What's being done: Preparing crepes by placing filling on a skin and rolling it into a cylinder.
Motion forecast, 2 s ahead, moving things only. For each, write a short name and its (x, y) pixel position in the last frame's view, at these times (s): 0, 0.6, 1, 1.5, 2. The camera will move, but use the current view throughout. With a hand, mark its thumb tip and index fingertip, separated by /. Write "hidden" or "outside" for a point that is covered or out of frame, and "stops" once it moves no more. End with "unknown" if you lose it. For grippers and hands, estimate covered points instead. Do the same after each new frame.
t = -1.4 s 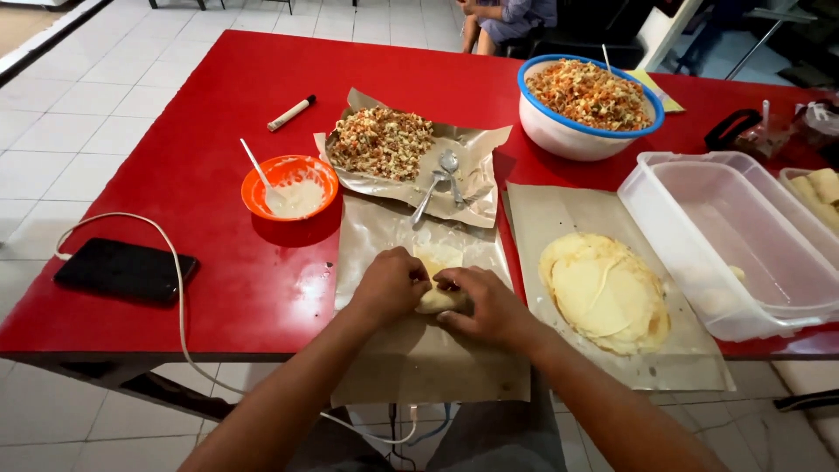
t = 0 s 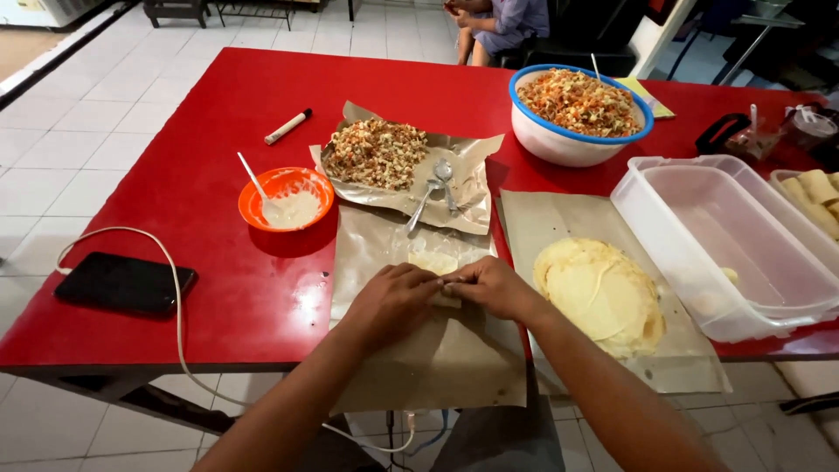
filled crepe roll: (442, 291) (434, 279) (427, 271) (419, 260) (423, 249)
left hand: (434, 305)/(444, 285) (432, 291)/(437, 267) (429, 276)/(432, 264) (418, 268)/(423, 249) (364, 215)/(369, 197)
right hand: (448, 290)/(440, 284) (445, 284)/(437, 270) (433, 282)/(433, 270) (426, 275)/(426, 264) (429, 262)/(425, 245)

